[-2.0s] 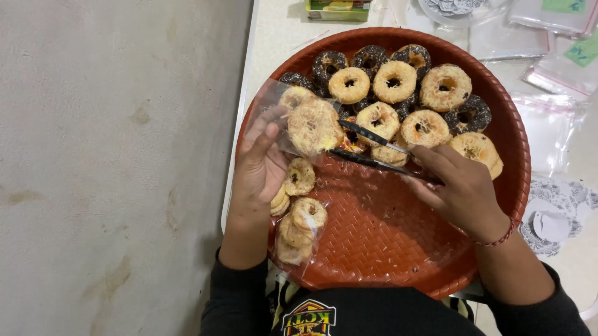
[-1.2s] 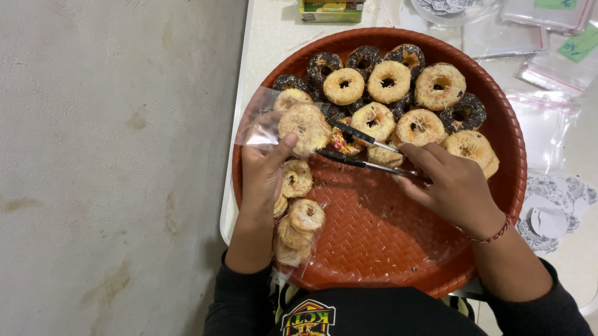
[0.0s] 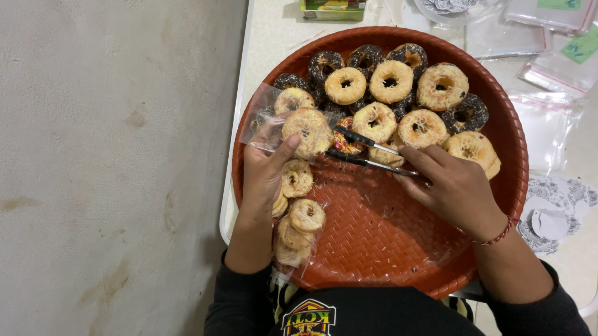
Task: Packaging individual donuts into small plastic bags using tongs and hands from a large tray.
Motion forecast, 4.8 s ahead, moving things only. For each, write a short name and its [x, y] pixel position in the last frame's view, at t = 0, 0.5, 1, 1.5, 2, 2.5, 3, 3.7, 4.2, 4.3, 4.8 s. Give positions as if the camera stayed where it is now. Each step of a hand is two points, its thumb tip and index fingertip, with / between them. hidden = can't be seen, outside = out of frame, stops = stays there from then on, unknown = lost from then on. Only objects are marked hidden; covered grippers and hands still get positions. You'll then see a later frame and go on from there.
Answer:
pale cheese-topped donut: [306, 133] [307, 134] [307, 132] [302, 128] [302, 128] [294, 124] [303, 126] stops
small clear plastic bag: [285, 124] [287, 125] [289, 125] [290, 124] [290, 124] [287, 121] [293, 122] [301, 127] [305, 130] stops
left hand: [299, 137]/[291, 114] [299, 138]/[288, 116] [302, 140]/[284, 118] [295, 136]/[280, 121] [295, 137]/[284, 117] [289, 133]/[279, 118] [300, 137]/[288, 115] [304, 140]/[292, 114] [311, 143]/[301, 119] [316, 146]/[303, 125] [319, 150]/[306, 123]

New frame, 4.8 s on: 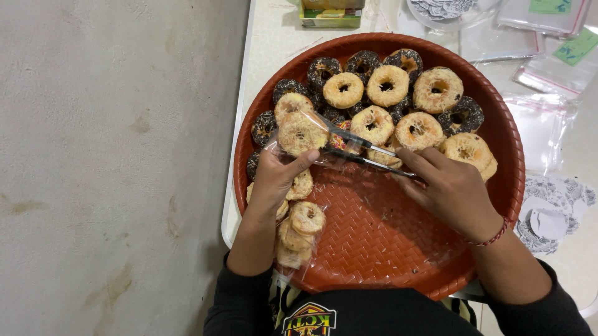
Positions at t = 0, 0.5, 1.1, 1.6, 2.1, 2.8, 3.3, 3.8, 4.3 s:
metal tongs with black tips: [376, 156] [374, 154] [382, 178] [382, 189] [374, 199] [382, 213] stops
pale cheese-topped donut: [303, 134] [274, 123] [266, 122] [266, 123] [290, 129] [331, 161] [348, 178] [355, 181] [356, 183]
small clear plastic bag: [306, 136] [285, 125] [280, 124] [280, 125] [297, 134] [335, 173] [355, 191] [357, 180] [358, 182]
left hand: [317, 153]/[305, 128] [290, 136]/[276, 116] [280, 132]/[266, 114] [281, 133]/[267, 114] [299, 147]/[281, 116] [334, 184]/[326, 126] [323, 174]/[339, 136] [344, 191]/[347, 168] [346, 188]/[343, 175]
right hand: [400, 177]/[397, 149] [396, 181]/[399, 148] [392, 197]/[395, 171] [392, 208]/[393, 181] [388, 215]/[393, 187] [377, 198]/[367, 163] [366, 195]/[361, 177] [368, 189]/[369, 172] [369, 192]/[365, 172]

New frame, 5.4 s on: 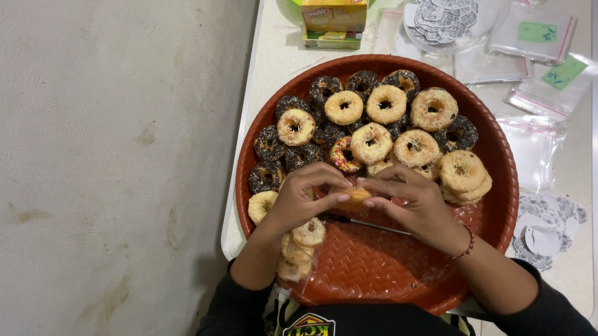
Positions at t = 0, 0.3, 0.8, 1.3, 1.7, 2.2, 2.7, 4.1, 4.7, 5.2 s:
metal tongs with black tips: [381, 225] [381, 225] [381, 225] [381, 225] [381, 225] hidden hidden hidden [368, 213] [394, 222]
pale cheese-topped donut: [353, 197] [353, 201] [353, 204] [358, 193] [348, 190] [350, 223] [350, 210] [352, 238] [324, 201] [329, 204]
small clear plastic bag: [354, 195] [354, 198] [354, 200] [359, 189] [354, 183] [361, 223] [351, 207] [352, 234] [321, 201] [326, 204]
left hand: [349, 199]/[349, 187] [349, 195]/[350, 189] [349, 194]/[348, 189] [350, 205]/[352, 168] [337, 191]/[339, 157] [347, 217]/[364, 175] [329, 182]/[342, 165] [346, 224]/[364, 195] [304, 200]/[305, 196] [311, 206]/[313, 199]
right hand: [363, 199]/[362, 180] [366, 197]/[362, 185] [370, 197]/[362, 189] [380, 186]/[373, 175] [397, 180]/[379, 171] [368, 221]/[350, 195] [362, 220]/[361, 202] [364, 221]/[349, 190] [383, 241]/[386, 215] [408, 248]/[425, 233]

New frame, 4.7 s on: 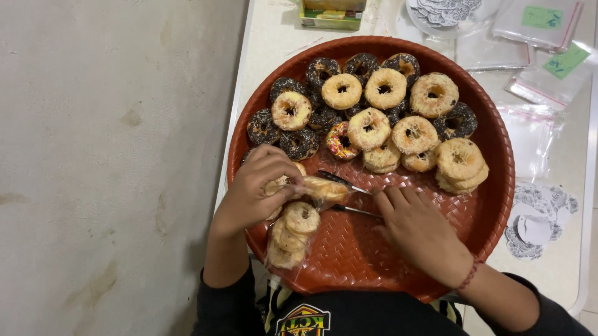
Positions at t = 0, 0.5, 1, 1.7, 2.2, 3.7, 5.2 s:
metal tongs with black tips: [369, 203] [396, 213] [401, 215] [390, 247] [395, 243] stops
pale cheese-topped donut: [324, 190] [329, 194] [324, 205] stops
small clear plastic bag: [321, 190] [325, 194] [322, 205] [325, 209] stops
small clear plastic bag: hidden hidden hidden hidden hidden [485, 149] [381, 181]
left hand: [301, 188]/[303, 185] [309, 195]/[311, 187] [310, 206]/[312, 208] [280, 193]/[288, 178] [264, 131]/[273, 133] [327, 152]/[331, 137] [373, 170]/[382, 161]
right hand: [380, 231]/[384, 205] [405, 238]/[422, 223] [413, 244]/[434, 234] [416, 250]/[391, 225] [553, 109]/[542, 103] [522, 146]/[533, 134] [397, 169]/[397, 174]

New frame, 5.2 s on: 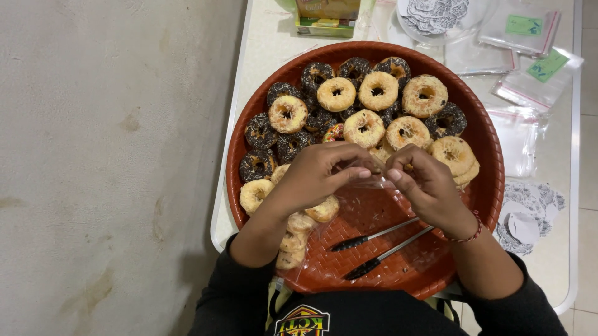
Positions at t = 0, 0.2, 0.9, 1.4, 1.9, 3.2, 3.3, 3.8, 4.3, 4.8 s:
small clear plastic bag: [376, 182] [377, 182] [354, 183] [357, 191] [360, 182] [374, 174] [383, 170] [372, 169] [356, 160] [310, 125]
left hand: [367, 170]/[376, 162] [368, 166]/[370, 162] [361, 155]/[367, 169] [360, 155]/[383, 134] [363, 166]/[376, 167] [349, 146]/[359, 119] [344, 140]/[329, 94] [368, 164]/[370, 117] [342, 147]/[351, 122] [282, 113]/[286, 95]
right hand: [391, 170]/[391, 175] [395, 171]/[382, 174] [378, 207]/[361, 191] [374, 188]/[373, 182] [364, 197]/[366, 184] [354, 200]/[340, 173] [352, 203]/[352, 157] [354, 213]/[350, 166] [348, 204]/[341, 163] [362, 228]/[359, 214]

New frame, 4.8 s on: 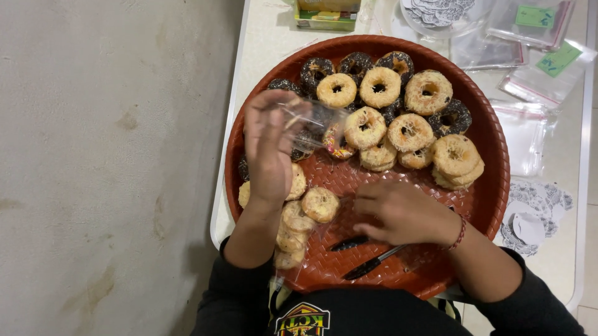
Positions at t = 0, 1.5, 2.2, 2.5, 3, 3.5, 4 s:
metal tongs with black tips: [381, 249] [347, 155] [336, 144] stops
small clear plastic bag: [308, 125] [267, 123] [269, 126] stops
left hand: [279, 113]/[284, 94] [219, 131]/[222, 101] [220, 131]/[224, 102] [218, 132]/[222, 103] [216, 134]/[220, 105] stops
right hand: [363, 229]/[360, 214] [360, 181]/[368, 146] [353, 149]/[360, 136] [353, 154]/[366, 136] [350, 157]/[370, 138] [346, 162]/[367, 151] [344, 167]/[364, 145]

